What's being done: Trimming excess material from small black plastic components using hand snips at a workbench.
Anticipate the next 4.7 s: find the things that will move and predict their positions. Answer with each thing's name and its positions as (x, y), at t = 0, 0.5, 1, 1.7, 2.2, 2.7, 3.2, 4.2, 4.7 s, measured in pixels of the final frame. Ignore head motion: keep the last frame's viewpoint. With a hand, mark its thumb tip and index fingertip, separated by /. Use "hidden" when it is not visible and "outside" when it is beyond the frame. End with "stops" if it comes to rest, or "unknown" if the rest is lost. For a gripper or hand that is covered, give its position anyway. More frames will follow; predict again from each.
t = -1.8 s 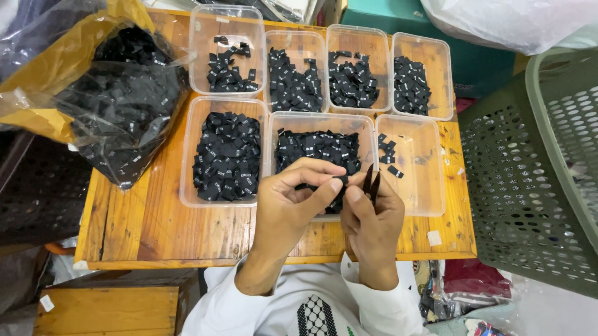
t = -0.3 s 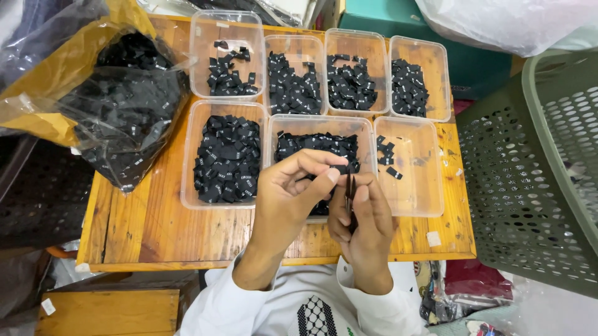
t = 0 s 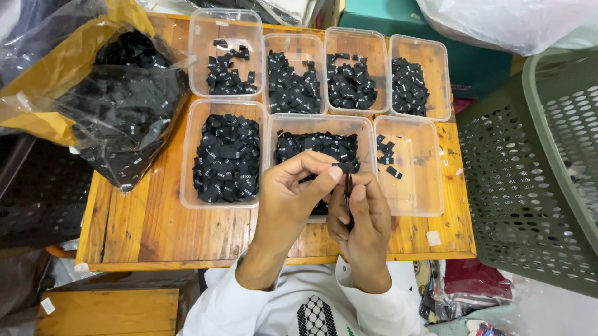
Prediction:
left hand: (338, 170)/(336, 176) (341, 174)/(339, 176) (340, 174)/(340, 176) (342, 175)/(342, 176) (344, 175)/(343, 176) (344, 176)/(343, 177) stops

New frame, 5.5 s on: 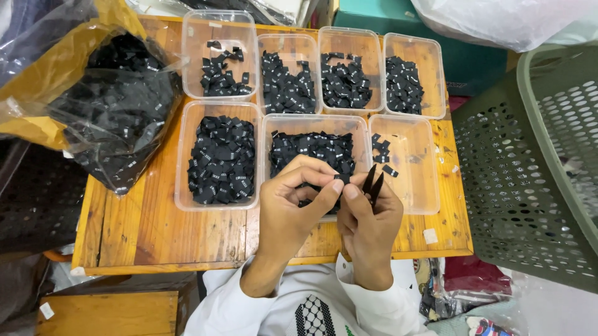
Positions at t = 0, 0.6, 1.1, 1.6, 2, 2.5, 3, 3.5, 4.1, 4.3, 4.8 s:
black hand snips: (371, 191) (372, 192) (359, 196) (342, 195) (342, 193) (341, 194) (344, 193) (345, 191) (346, 191) (348, 191) (369, 190)
left hand: (341, 183)/(339, 183) (346, 189)/(342, 180) (331, 177)/(328, 176) (334, 174)/(331, 175) (334, 174)/(332, 177) stops
right hand: (349, 185)/(347, 183) (352, 187)/(349, 187) (366, 185)/(340, 177) (353, 189)/(333, 180) (352, 186)/(336, 184) (350, 187)/(338, 186) (356, 188)/(341, 185) (358, 186)/(340, 187) (356, 187)/(341, 187) (358, 186)/(343, 183) (348, 184)/(346, 180)

